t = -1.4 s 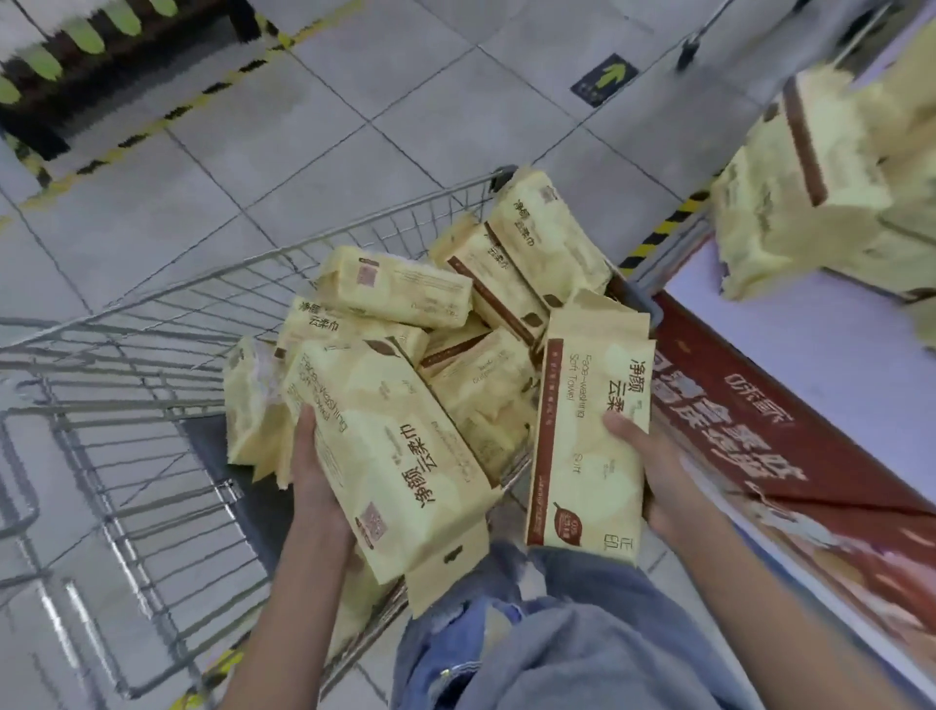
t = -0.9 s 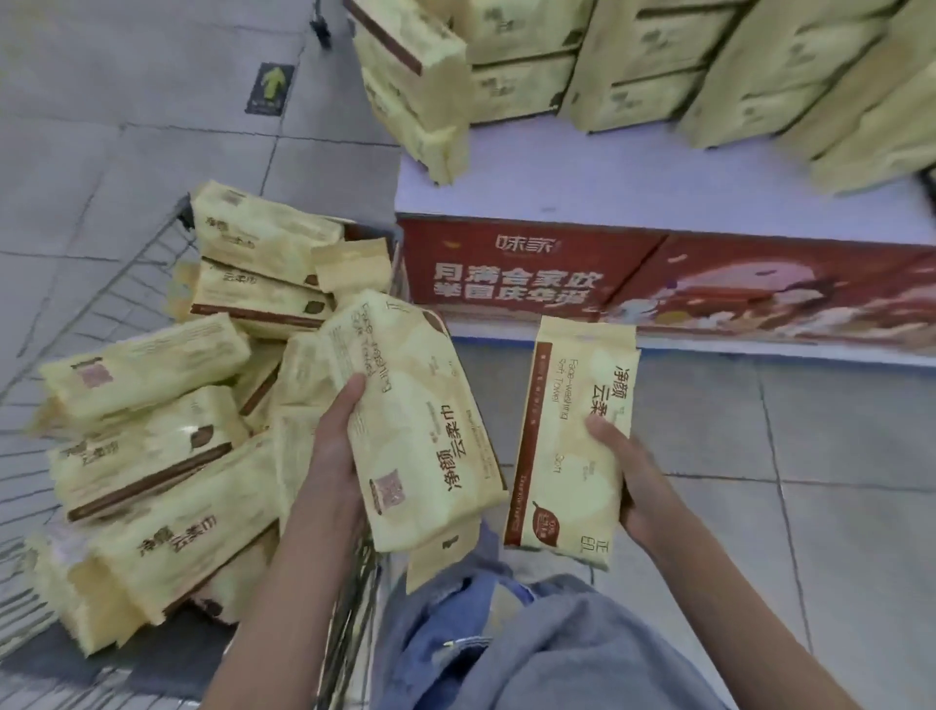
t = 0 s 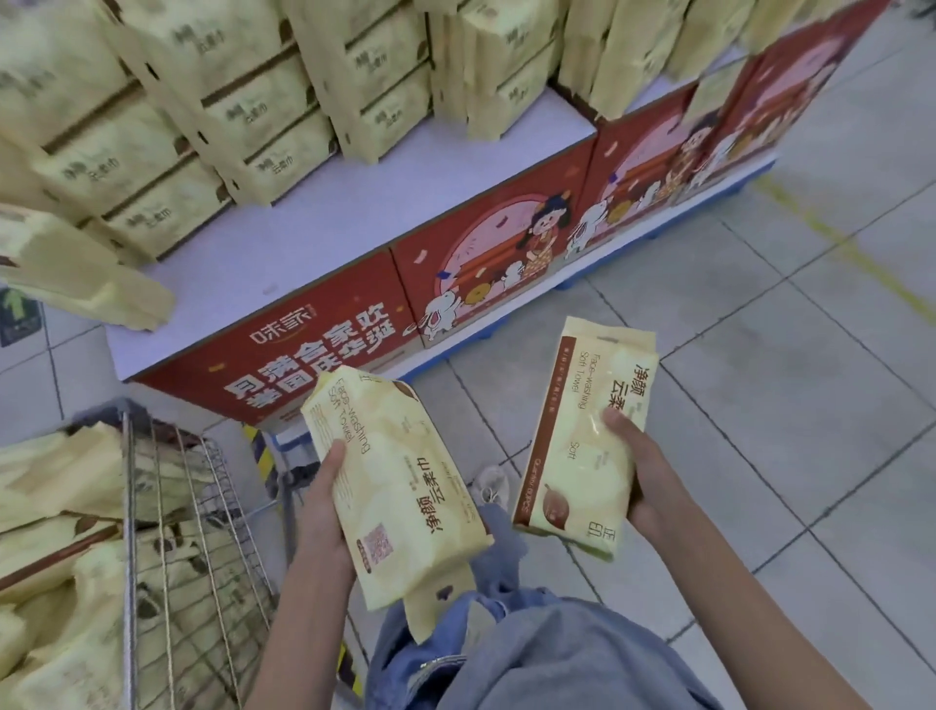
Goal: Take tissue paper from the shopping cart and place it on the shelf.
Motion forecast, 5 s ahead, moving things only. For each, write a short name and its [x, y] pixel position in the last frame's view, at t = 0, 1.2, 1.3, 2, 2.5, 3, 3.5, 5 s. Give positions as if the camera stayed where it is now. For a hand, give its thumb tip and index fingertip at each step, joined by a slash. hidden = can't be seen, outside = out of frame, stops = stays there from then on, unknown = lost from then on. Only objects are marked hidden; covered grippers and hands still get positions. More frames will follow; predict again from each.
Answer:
yellow tissue pack: [588, 436] [652, 102] [627, 61] outside outside outside stops
yellow tissue pack: [398, 490] [579, 106] [565, 87] [495, 36] [514, 35] [534, 34] [562, 79] [570, 55]
left hand: [352, 443]/[379, 433] [529, 111]/[545, 114] [515, 93]/[532, 96] [451, 37]/[465, 51] [469, 35]/[479, 55] [498, 41]/[512, 56] [526, 82]/[502, 100] [593, 167]/[571, 184]
right hand: [596, 417]/[583, 411] [663, 66]/[648, 99] [639, 22]/[625, 55] outside outside outside [563, 60]/[558, 88] [604, 135]/[586, 145]

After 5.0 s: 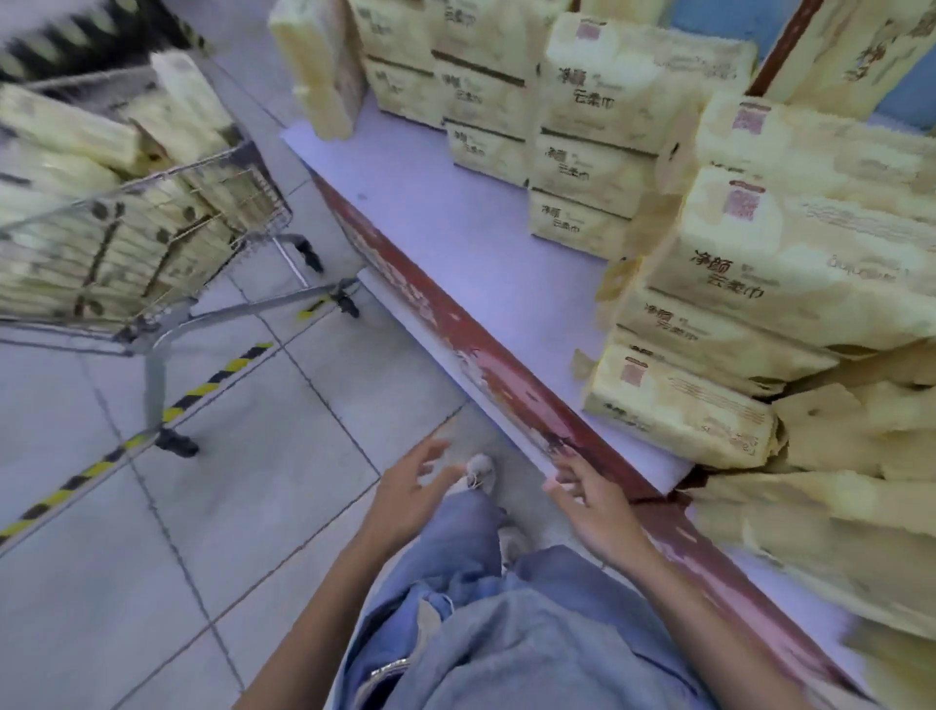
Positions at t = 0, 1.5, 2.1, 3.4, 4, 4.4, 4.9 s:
yellow tissue pack: hidden [53, 211] [53, 211] outside [28, 137] [54, 127] [41, 138]
yellow tissue pack: hidden [217, 155] [217, 155] [179, 114] [184, 115] [209, 114] [189, 164]
left hand: [459, 461]/[452, 440] [113, 272]/[121, 274] outside outside outside outside outside/[31, 113]
right hand: [544, 480]/[548, 460] [214, 256]/[227, 249] [107, 127]/[118, 120] [143, 106]/[184, 88] [166, 87]/[193, 99] [196, 85]/[215, 96] [169, 152]/[181, 156]

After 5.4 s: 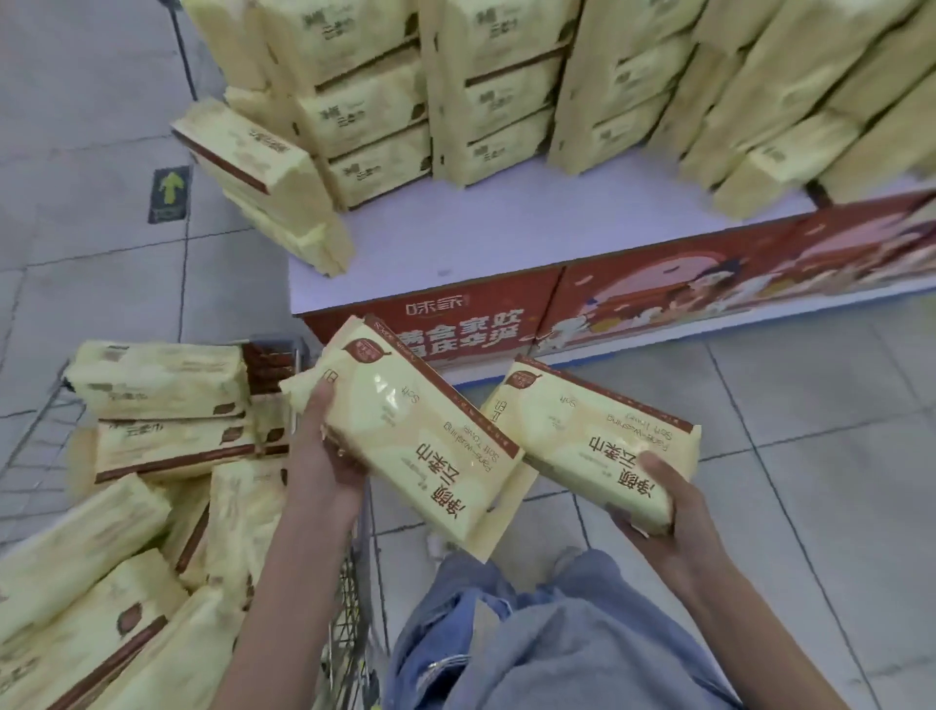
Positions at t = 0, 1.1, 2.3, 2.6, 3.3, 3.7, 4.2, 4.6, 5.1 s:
yellow tissue pack: [417, 435] [757, 335] [879, 99] [826, 127] [824, 120] [826, 104] [810, 136] stops
yellow tissue pack: [592, 444] [887, 354] [933, 217] [915, 235] [918, 220] [903, 230] [899, 207] outside outside
left hand: [335, 381]/[346, 378] [759, 266]/[699, 275] outside/[877, 29] [906, 92]/[847, 57] [849, 147]/[803, 95] [845, 131]/[802, 82] outside/[907, 81] outside outside
right hand: [631, 460]/[625, 452] outside/[932, 372] outside outside outside outside outside outside outside

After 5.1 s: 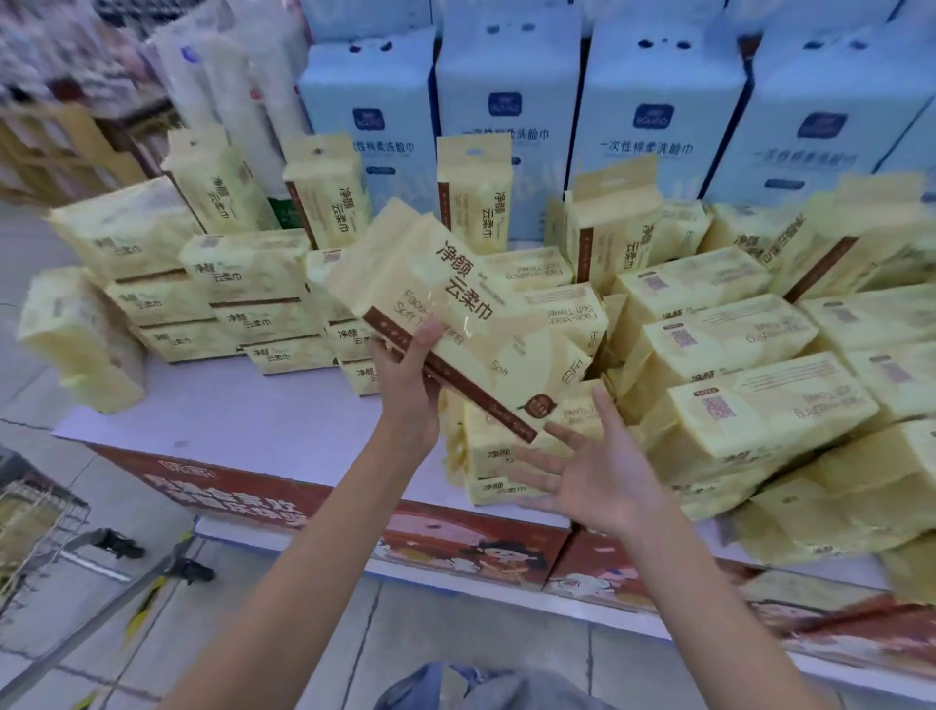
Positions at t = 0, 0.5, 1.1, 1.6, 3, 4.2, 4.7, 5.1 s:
yellow tissue pack: [461, 322] [518, 351] [544, 384] [552, 383] hidden hidden hidden hidden
left hand: [448, 327]/[416, 311] [477, 401]/[444, 352] [492, 437]/[480, 373] [498, 437]/[473, 372] outside outside outside outside
right hand: [583, 387]/[531, 419] [592, 333]/[574, 352] [578, 379]/[613, 386] [588, 376]/[624, 390] outside outside outside outside

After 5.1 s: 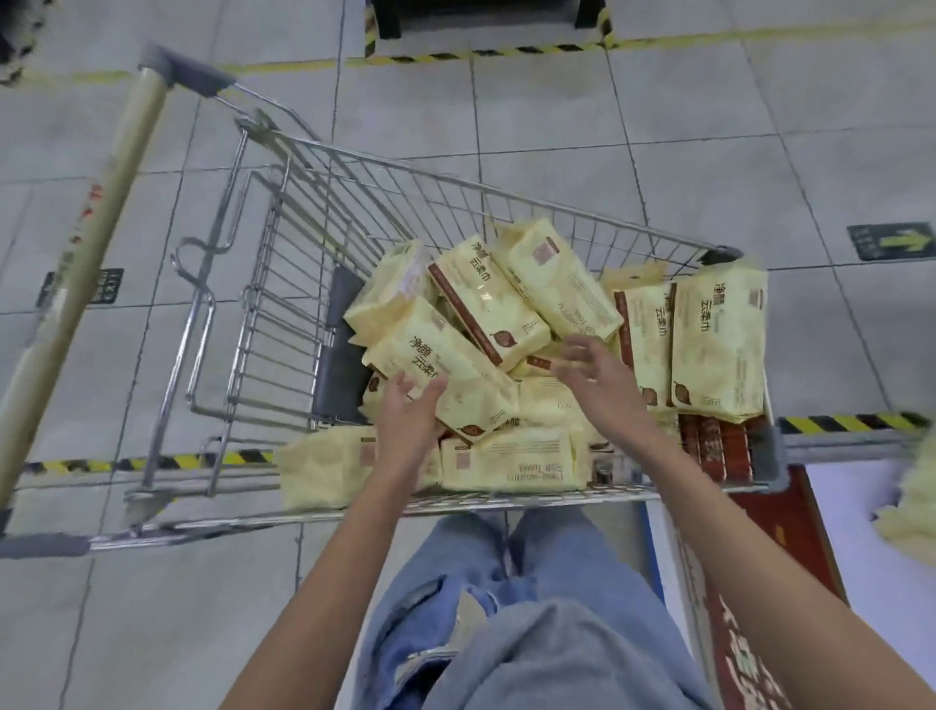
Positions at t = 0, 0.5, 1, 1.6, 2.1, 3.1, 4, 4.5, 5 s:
yellow tissue pack: [442, 369] [441, 367] [438, 367] [445, 400] [450, 392] [687, 697] outside outside outside
yellow tissue pack: [556, 278] [541, 270] [549, 278] [592, 354] [651, 386] outside outside outside outside
left hand: [440, 374]/[407, 367] [452, 350]/[388, 381] [456, 338]/[384, 376] [449, 370]/[389, 386] [432, 364]/[407, 373] [724, 679]/[715, 653] outside outside outside
right hand: [548, 359]/[559, 332] [525, 302]/[577, 253] [534, 297]/[579, 258] [585, 354]/[620, 328] [656, 388]/[676, 370] outside outside outside outside

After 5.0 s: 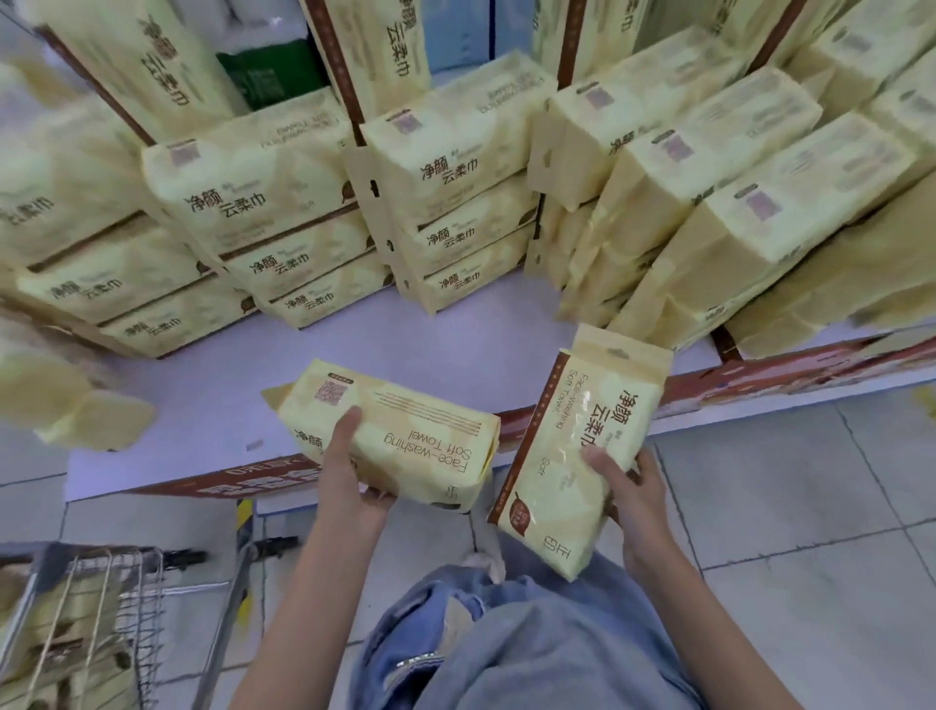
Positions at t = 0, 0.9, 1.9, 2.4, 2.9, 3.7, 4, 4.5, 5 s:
yellow tissue pack: [388, 435] [383, 449] [396, 418] [422, 354] [478, 272] [503, 272] [486, 277] stops
yellow tissue pack: [582, 449] [498, 335] [495, 298] [501, 321] stops
left hand: [363, 410]/[363, 418] [352, 417]/[355, 435] [367, 381]/[372, 399] [393, 316]/[404, 337] [457, 250]/[461, 274] [443, 284]/[402, 318] [424, 361]/[406, 351] [474, 511]/[442, 512] outside
right hand: [580, 453]/[599, 437] [485, 361]/[466, 300] [464, 279]/[485, 310] [513, 258]/[505, 305] [504, 234]/[509, 244] [536, 253]/[539, 263] [495, 338]/[494, 317] [530, 450]/[512, 425] [438, 664]/[399, 642]

